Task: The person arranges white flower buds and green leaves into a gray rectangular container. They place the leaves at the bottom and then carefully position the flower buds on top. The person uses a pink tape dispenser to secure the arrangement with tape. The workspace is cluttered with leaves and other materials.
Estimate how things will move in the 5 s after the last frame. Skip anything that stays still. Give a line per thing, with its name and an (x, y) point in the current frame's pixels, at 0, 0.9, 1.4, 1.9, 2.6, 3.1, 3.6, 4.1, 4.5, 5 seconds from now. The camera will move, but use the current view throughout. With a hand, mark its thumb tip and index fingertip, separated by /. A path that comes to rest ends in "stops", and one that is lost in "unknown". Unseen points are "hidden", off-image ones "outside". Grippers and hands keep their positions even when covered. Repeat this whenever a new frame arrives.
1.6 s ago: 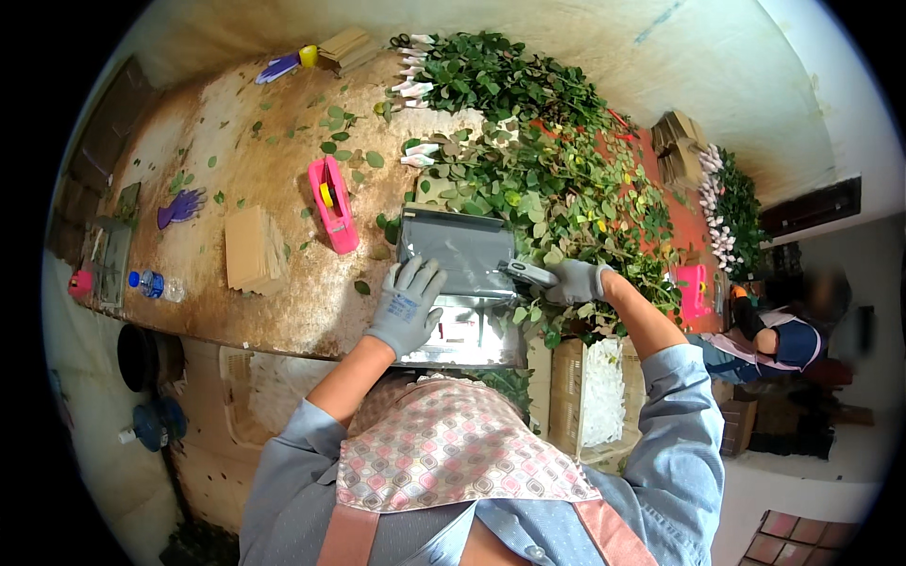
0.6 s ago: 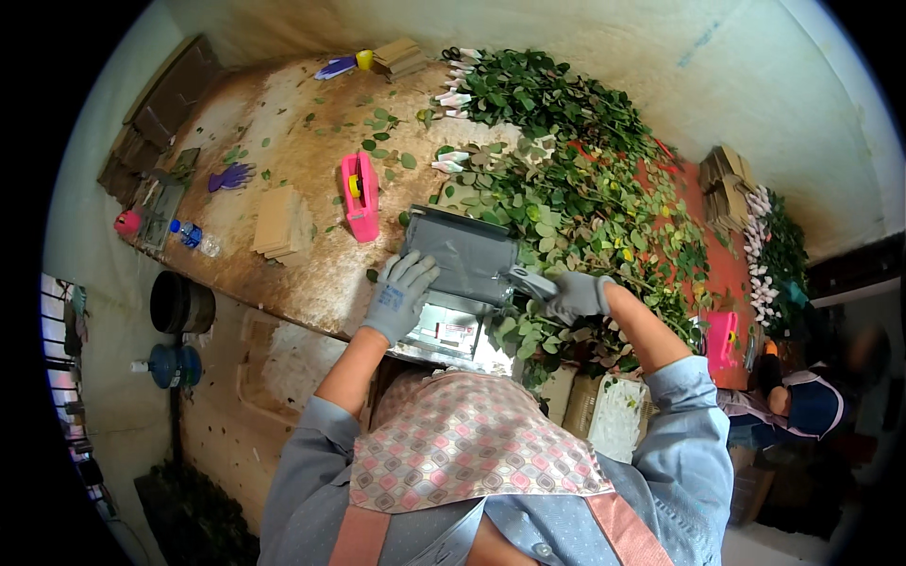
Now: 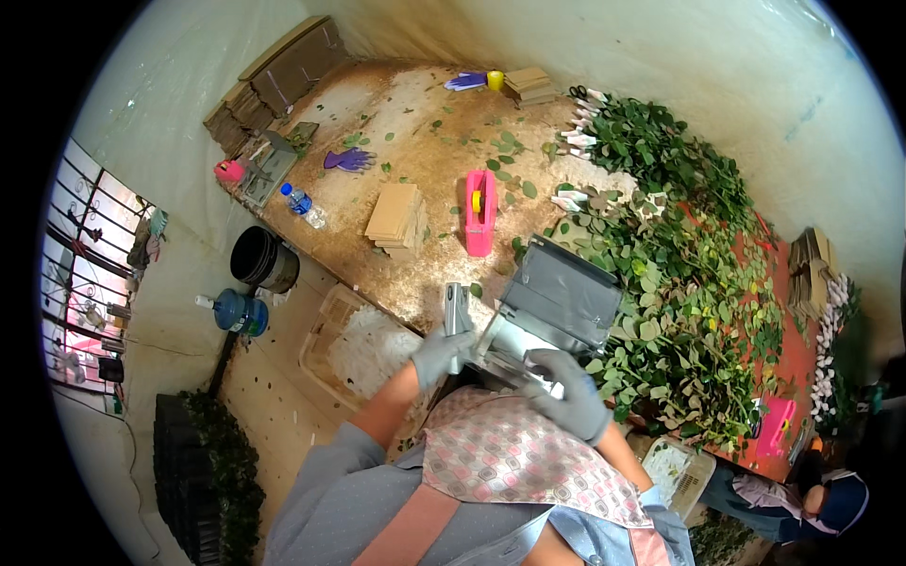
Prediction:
gray metal plier stapler: (454, 320) (401, 278) stops
rose bouquet in gray wrapper and clear film: (587, 303) (585, 298) (596, 308) (599, 309) (599, 309) (599, 309) (599, 309) (605, 314) (587, 319) (584, 320)
left hand: (475, 333)/(475, 326) (440, 306)/(441, 278) (512, 313)/(530, 284) (469, 321)/(471, 293) (466, 279)/(472, 282) (489, 243)/(485, 256) (509, 223)/(504, 234) (609, 287)/(609, 285) (621, 269)/(624, 254) (547, 329)/(596, 293)
right hand: (531, 390)/(534, 353) (591, 317)/(602, 294) (613, 346)/(623, 322) (511, 222)/(515, 214) (473, 269)/(481, 280) (475, 342)/(477, 355) (519, 323)/(516, 335) (641, 325)/(622, 339) (593, 364)/(571, 378) (564, 363)/(549, 371)

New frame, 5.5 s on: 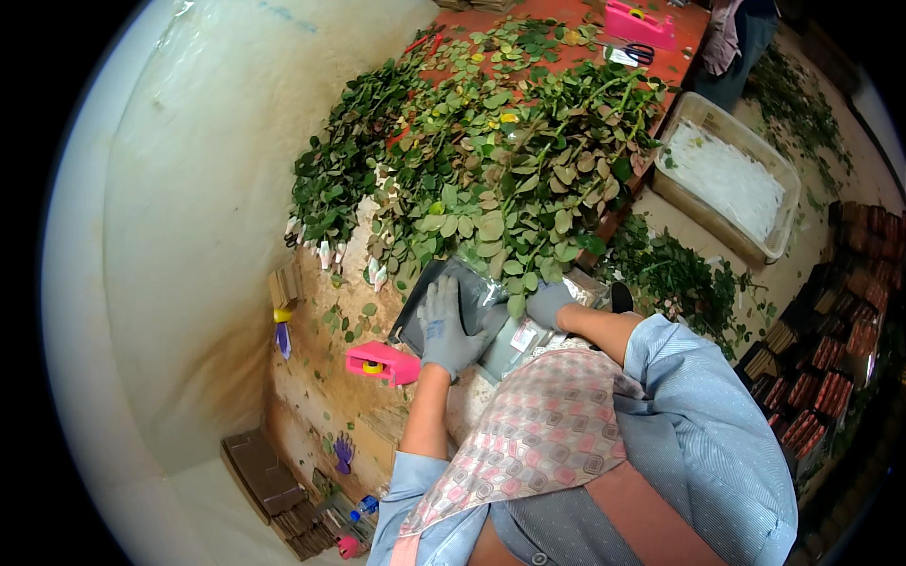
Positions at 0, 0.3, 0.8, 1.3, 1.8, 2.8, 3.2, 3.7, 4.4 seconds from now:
rose bouquet in gray wrapper and clear film: (477, 290) (473, 286) (470, 287) (470, 287) (465, 276) (780, 259) (875, 359) hidden (875, 334)
left hand: (485, 333)/(450, 281) (477, 340)/(439, 296) (437, 385)/(397, 374) (454, 380)/(427, 364) (432, 358)/(435, 342) (660, 309)/(651, 263) (760, 289)/(754, 244) (665, 315)/(654, 310) (700, 349)/(685, 351)
right hand: (528, 305)/(528, 295) (527, 290)/(532, 283) (545, 293)/(550, 289) (519, 269)/(512, 261) (484, 233)/(478, 231) (792, 296)/(775, 282) (872, 397)/(869, 393) unknown

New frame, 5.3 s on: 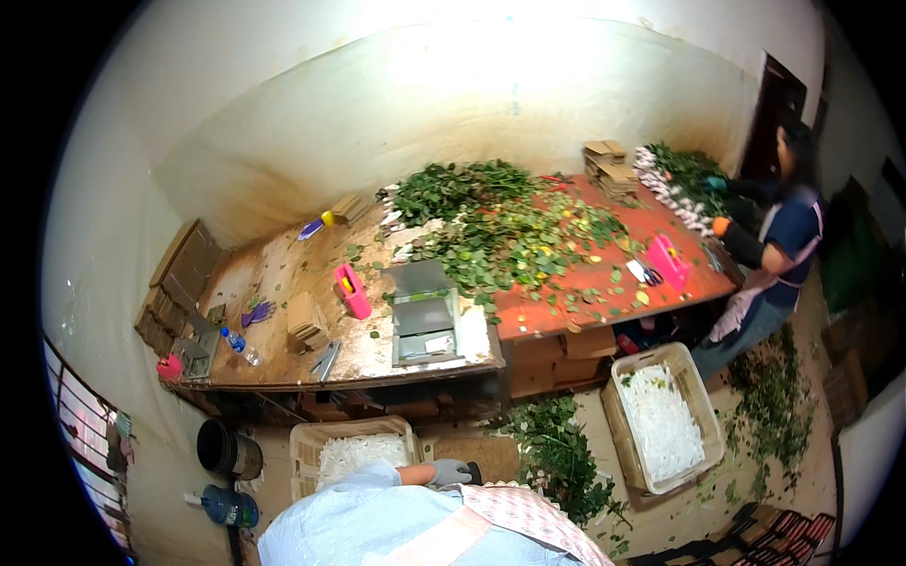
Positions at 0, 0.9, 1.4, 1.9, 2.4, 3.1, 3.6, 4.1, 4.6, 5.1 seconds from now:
bunch of leafy roses with white buds: (453, 185) (453, 185) (453, 185) (453, 185) (455, 181) (457, 209) (477, 215) (482, 242) stops
left hand: (471, 477)/(466, 470) (395, 474)/(395, 481) (358, 290)/(356, 287) (444, 255)/(447, 235) (444, 192)/(441, 179) (428, 210)/(427, 204) (438, 245)/(438, 224) (436, 219)/(428, 197) (438, 230)/(439, 214) (434, 216)/(447, 190)
right hand: (556, 508)/(555, 503) (516, 353)/(524, 340) (522, 308)/(540, 298) (526, 318)/(544, 306) (526, 319)/(543, 306) (525, 323)/(543, 310) (522, 320)/(540, 307) stops

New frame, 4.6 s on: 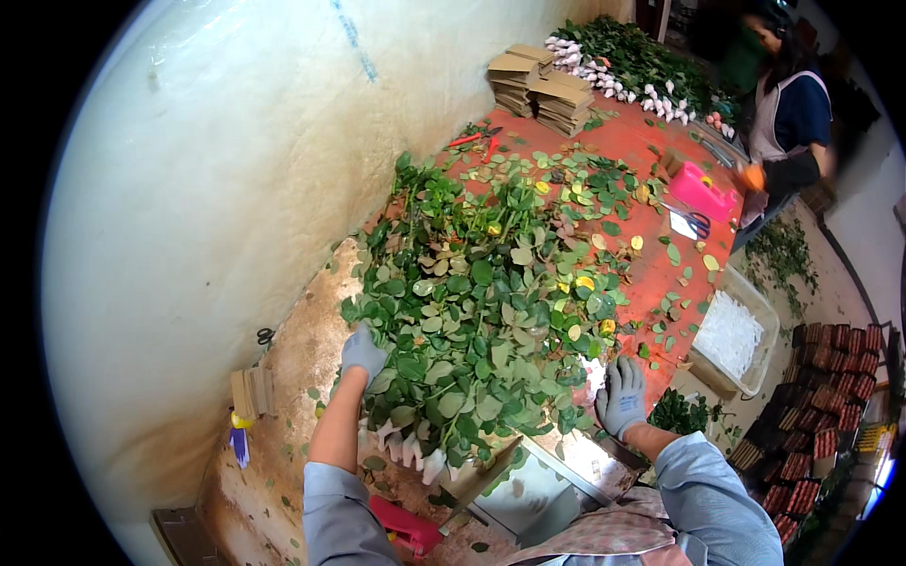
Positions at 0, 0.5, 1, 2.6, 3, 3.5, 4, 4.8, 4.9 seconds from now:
bunch of leafy roses with white buds: (396, 283) (413, 282) (430, 294) (430, 294) (430, 294) hidden hidden hidden hidden
left hand: (382, 348)/(359, 322) (389, 379)/(367, 320) (442, 401)/(458, 373) (469, 553)/(448, 540) outside outside outside (690, 560)/(690, 556) (686, 560)/(685, 556)
right hand: (603, 394)/(614, 365) (600, 392)/(611, 362) (599, 392)/(610, 363) (574, 406)/(576, 379) (656, 445)/(649, 435) (697, 471)/(698, 461) (612, 515)/(604, 504) (531, 468)/(516, 465) (537, 512)/(526, 502)

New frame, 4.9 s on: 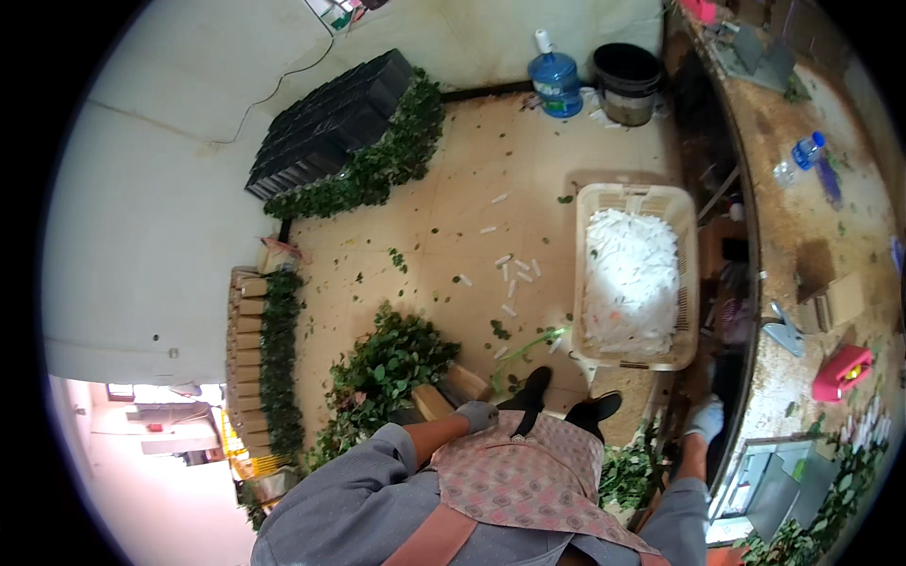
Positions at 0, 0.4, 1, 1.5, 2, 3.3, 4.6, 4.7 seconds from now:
dark gray corrugated wrapping sheet: hidden (638, 370) (579, 515) outside outside (771, 488) (777, 482) (779, 484)
left hand: (499, 420)/(497, 414) (577, 391)/(597, 351) (558, 454)/(580, 474) (649, 510)/(672, 503) (713, 559)/(749, 538) (757, 446)/(752, 448) (756, 506)/(761, 500) (759, 519)/(765, 512)
right hand: (697, 399)/(707, 399) (649, 389)/(645, 373) (573, 552)/(608, 544) outside unknown

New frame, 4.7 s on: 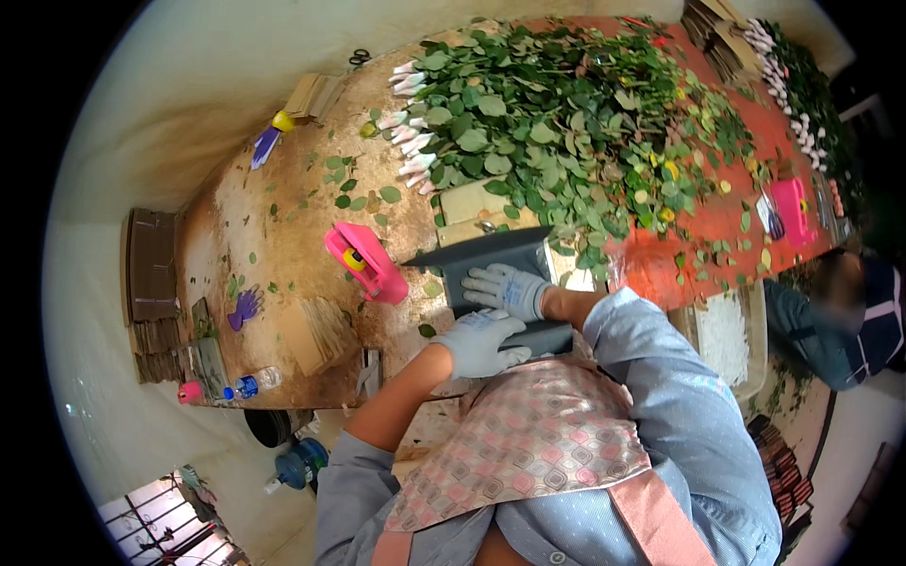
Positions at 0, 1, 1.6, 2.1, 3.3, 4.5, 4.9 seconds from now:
dark gray corrugated wrapping sheet: (495, 286) (497, 307) (506, 299) (498, 267) (507, 272) stops
small brown cardboard piece: (300, 337) (300, 337) (300, 337) (300, 337) (296, 329) (491, 295) (493, 294)
left hand: (523, 346)/(519, 323) (550, 242)/(553, 227) (480, 260)/(465, 249) (485, 337)/(474, 320) (321, 337)/(278, 336) (470, 321)/(476, 310) (459, 341)/(472, 319)
right hand: (495, 312)/(469, 295) (489, 322)/(473, 295) (499, 319)/(480, 293) (510, 307)/(484, 284) (503, 312)/(478, 289) (495, 286)/(509, 297) (497, 281)/(515, 279)

